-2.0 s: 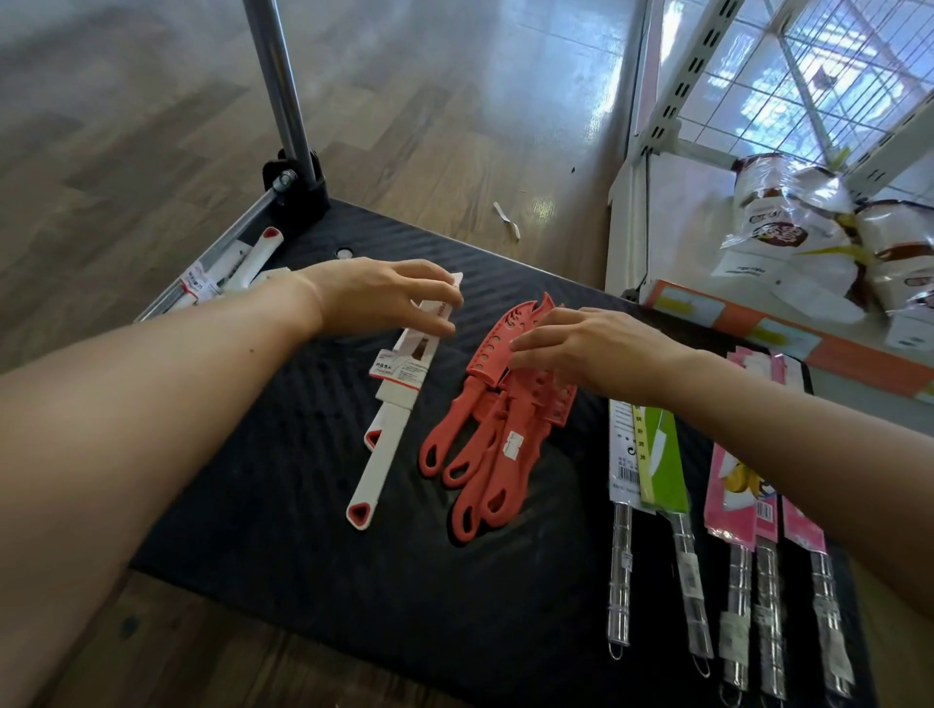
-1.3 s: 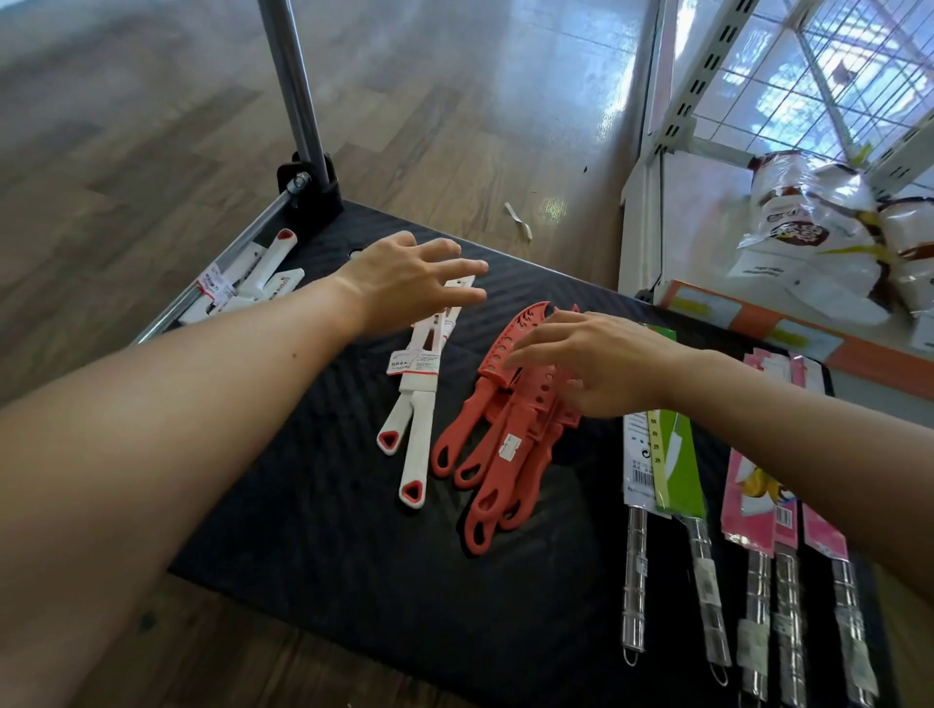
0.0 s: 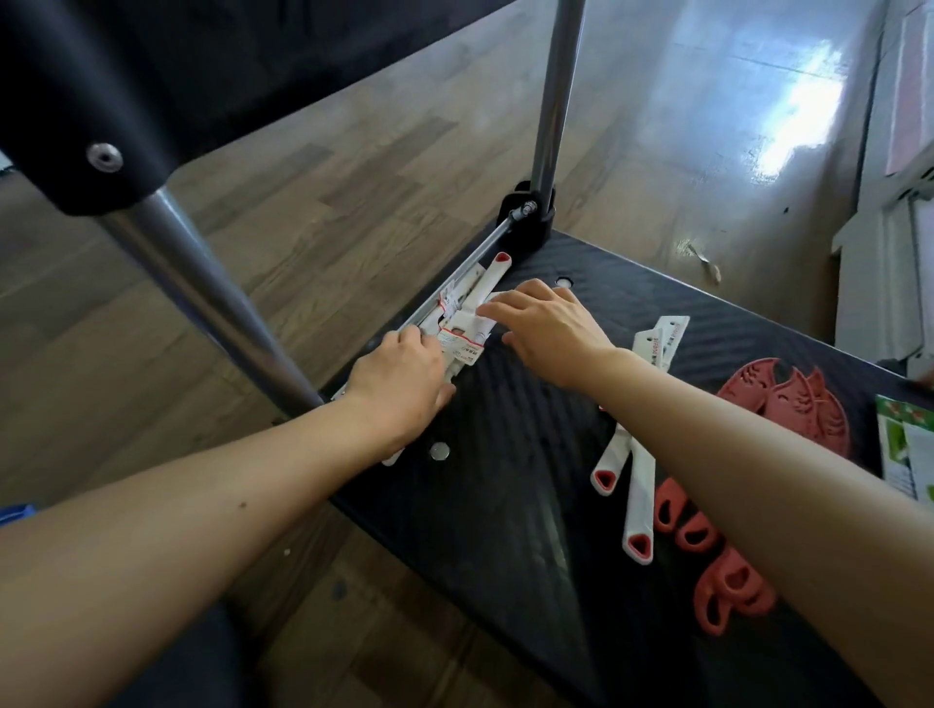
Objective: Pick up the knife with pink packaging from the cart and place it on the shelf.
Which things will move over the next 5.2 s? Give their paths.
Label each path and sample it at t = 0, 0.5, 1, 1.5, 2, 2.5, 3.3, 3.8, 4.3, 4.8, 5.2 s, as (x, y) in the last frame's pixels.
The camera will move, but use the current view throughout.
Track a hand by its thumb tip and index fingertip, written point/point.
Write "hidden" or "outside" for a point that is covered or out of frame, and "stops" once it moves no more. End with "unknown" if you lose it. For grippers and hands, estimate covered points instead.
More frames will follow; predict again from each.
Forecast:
white sheathed knife: (644, 453) (644, 453) (644, 453) (644, 453) (644, 453) (644, 453) (627, 434) stops
white sheathed knife: (619, 445) (619, 445) (619, 445) (619, 445) (619, 445) (619, 445) (635, 446) (642, 431) stops
white sheathed knife: (474, 299) (471, 306) (478, 331) (538, 321) (618, 342) (681, 371) (688, 367) (671, 353) stops
white sheathed knife: (455, 353) (454, 359) (449, 376) (454, 362) (529, 348) (637, 365) (643, 377) (647, 377) (657, 376) (618, 415) (618, 415)
red knife: (790, 412) (790, 412) (790, 412) (790, 412) (790, 412) (790, 412) (790, 412) (761, 529) (797, 551) (800, 540) (800, 540)
left hand: (457, 378)/(427, 337) (444, 388)/(433, 338) (435, 401)/(414, 352) (439, 388)/(423, 360) (515, 374)/(487, 378) (627, 380)/(597, 401) (622, 405)/(584, 403) (640, 397)/(585, 364) (641, 406)/(589, 368) (600, 370)/(563, 324) (486, 368)/(455, 310)
right hand: (504, 328)/(471, 300) (502, 321)/(458, 284) (532, 311)/(505, 296) (599, 320)/(576, 282) (640, 364)/(668, 381) (668, 401)/(696, 412) (648, 429)/(638, 420) (674, 456)/(650, 438) (697, 485)/(671, 479) (656, 378)/(631, 347) (545, 358)/(534, 321)

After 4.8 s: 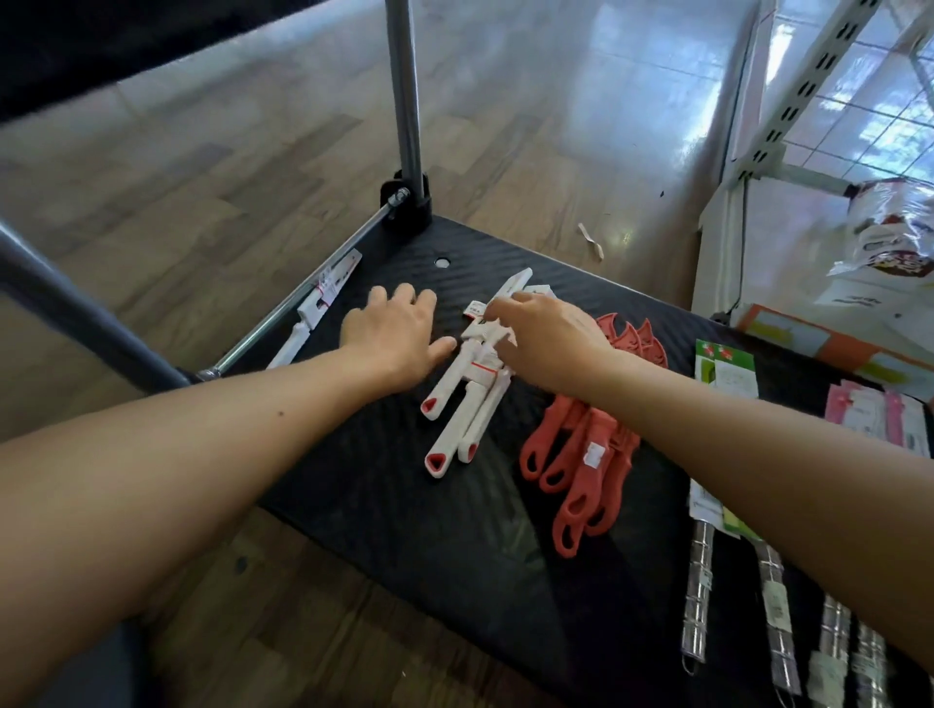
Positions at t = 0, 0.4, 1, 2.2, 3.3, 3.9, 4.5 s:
white sheathed knife: (311, 311) (311, 311) (316, 309) (461, 309) (456, 306) (461, 315) (461, 315)
left hand: (455, 331)/(427, 295) (353, 337)/(323, 287) (283, 351)/(309, 313) (439, 342)/(449, 337) (533, 331)/(532, 307) (807, 488)/(764, 483) (859, 561)/(826, 554)
right hand: (499, 333)/(482, 310) (408, 325)/(401, 293) (389, 343)/(385, 317) (520, 338)/(510, 320) (601, 362)/(579, 338) (921, 486)/(914, 479) (912, 554)/(933, 577)

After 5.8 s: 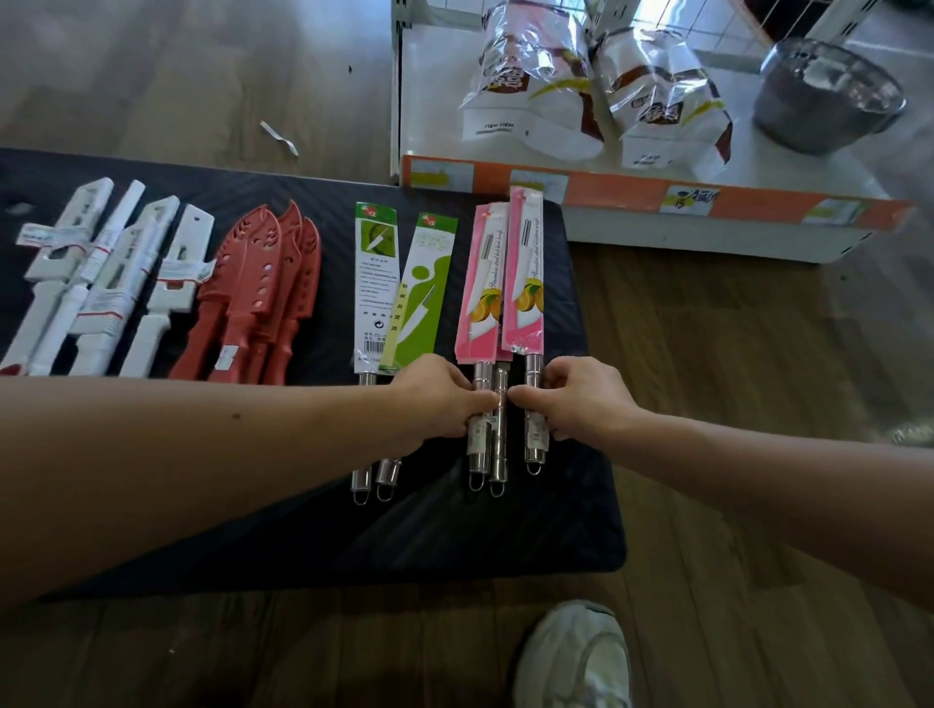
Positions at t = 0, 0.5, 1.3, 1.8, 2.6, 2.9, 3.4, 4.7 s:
pink-packaged knife: (480, 336) (440, 189) hidden hidden hidden hidden hidden hidden
pink-packaged knife: (525, 324) (487, 184) hidden hidden hidden hidden hidden hidden
left hand: (500, 388)/(482, 396) (476, 258)/(468, 277) unknown
right hand: (507, 387)/(526, 389) (468, 267)/(490, 277) unknown

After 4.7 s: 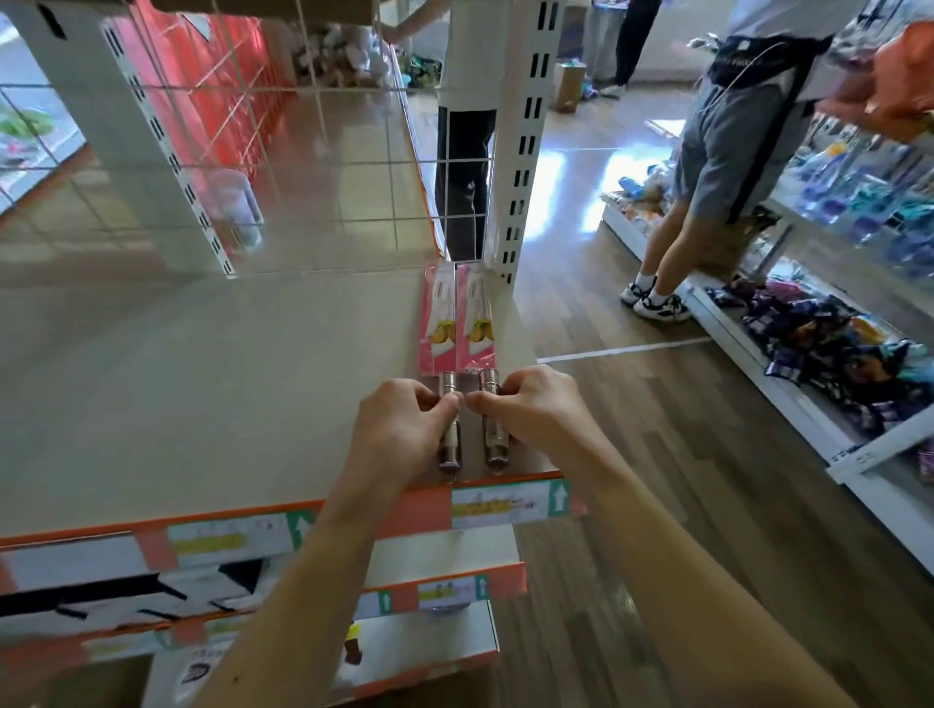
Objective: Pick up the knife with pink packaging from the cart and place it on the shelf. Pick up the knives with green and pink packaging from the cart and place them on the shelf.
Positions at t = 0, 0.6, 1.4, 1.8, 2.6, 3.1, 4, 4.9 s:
left hand: (459, 382)/(449, 402) (479, 388)/(453, 388) (480, 388)/(452, 385) (407, 387)/(376, 385) outside outside outside outside
right hand: (465, 386)/(501, 418) (473, 393)/(506, 407) (493, 387)/(516, 400) (448, 372)/(456, 362) outside outside outside outside

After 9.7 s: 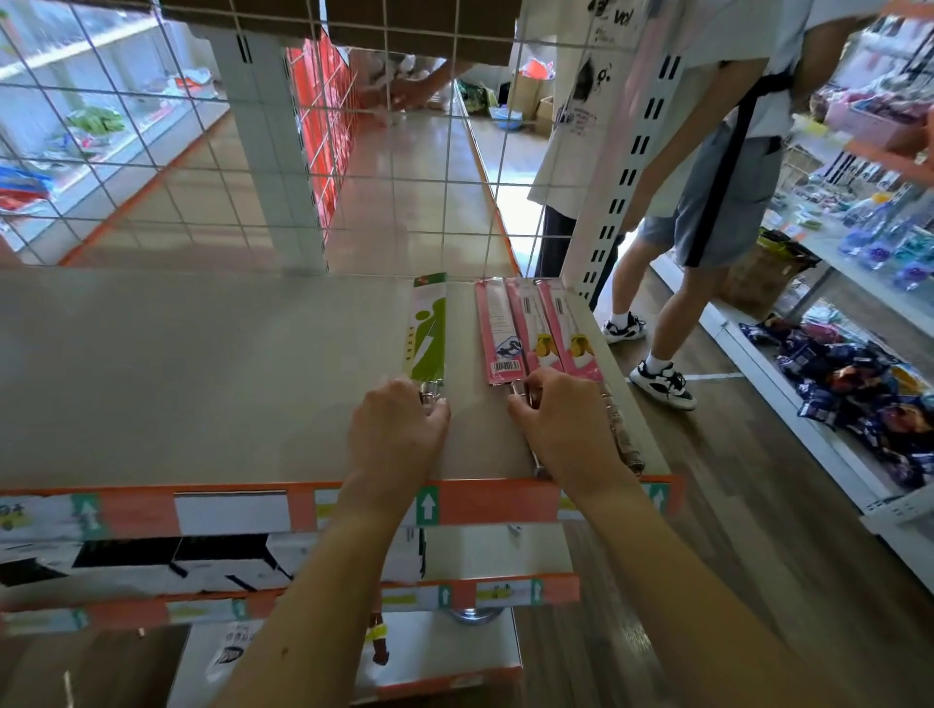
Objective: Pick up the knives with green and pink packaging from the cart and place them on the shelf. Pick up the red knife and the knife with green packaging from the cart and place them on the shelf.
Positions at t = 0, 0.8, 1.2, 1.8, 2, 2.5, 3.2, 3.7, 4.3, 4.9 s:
left hand: (440, 387)/(419, 394) (442, 390)/(417, 391) (447, 389)/(419, 386) (461, 376)/(423, 386) (394, 373)/(358, 365) (191, 490)/(186, 455) outside outside outside outside
right hand: (509, 388)/(517, 389) (493, 383)/(499, 373) (508, 392)/(502, 370) (494, 389)/(499, 364) (457, 379)/(455, 356) (261, 502)/(270, 463) outside outside outside outside

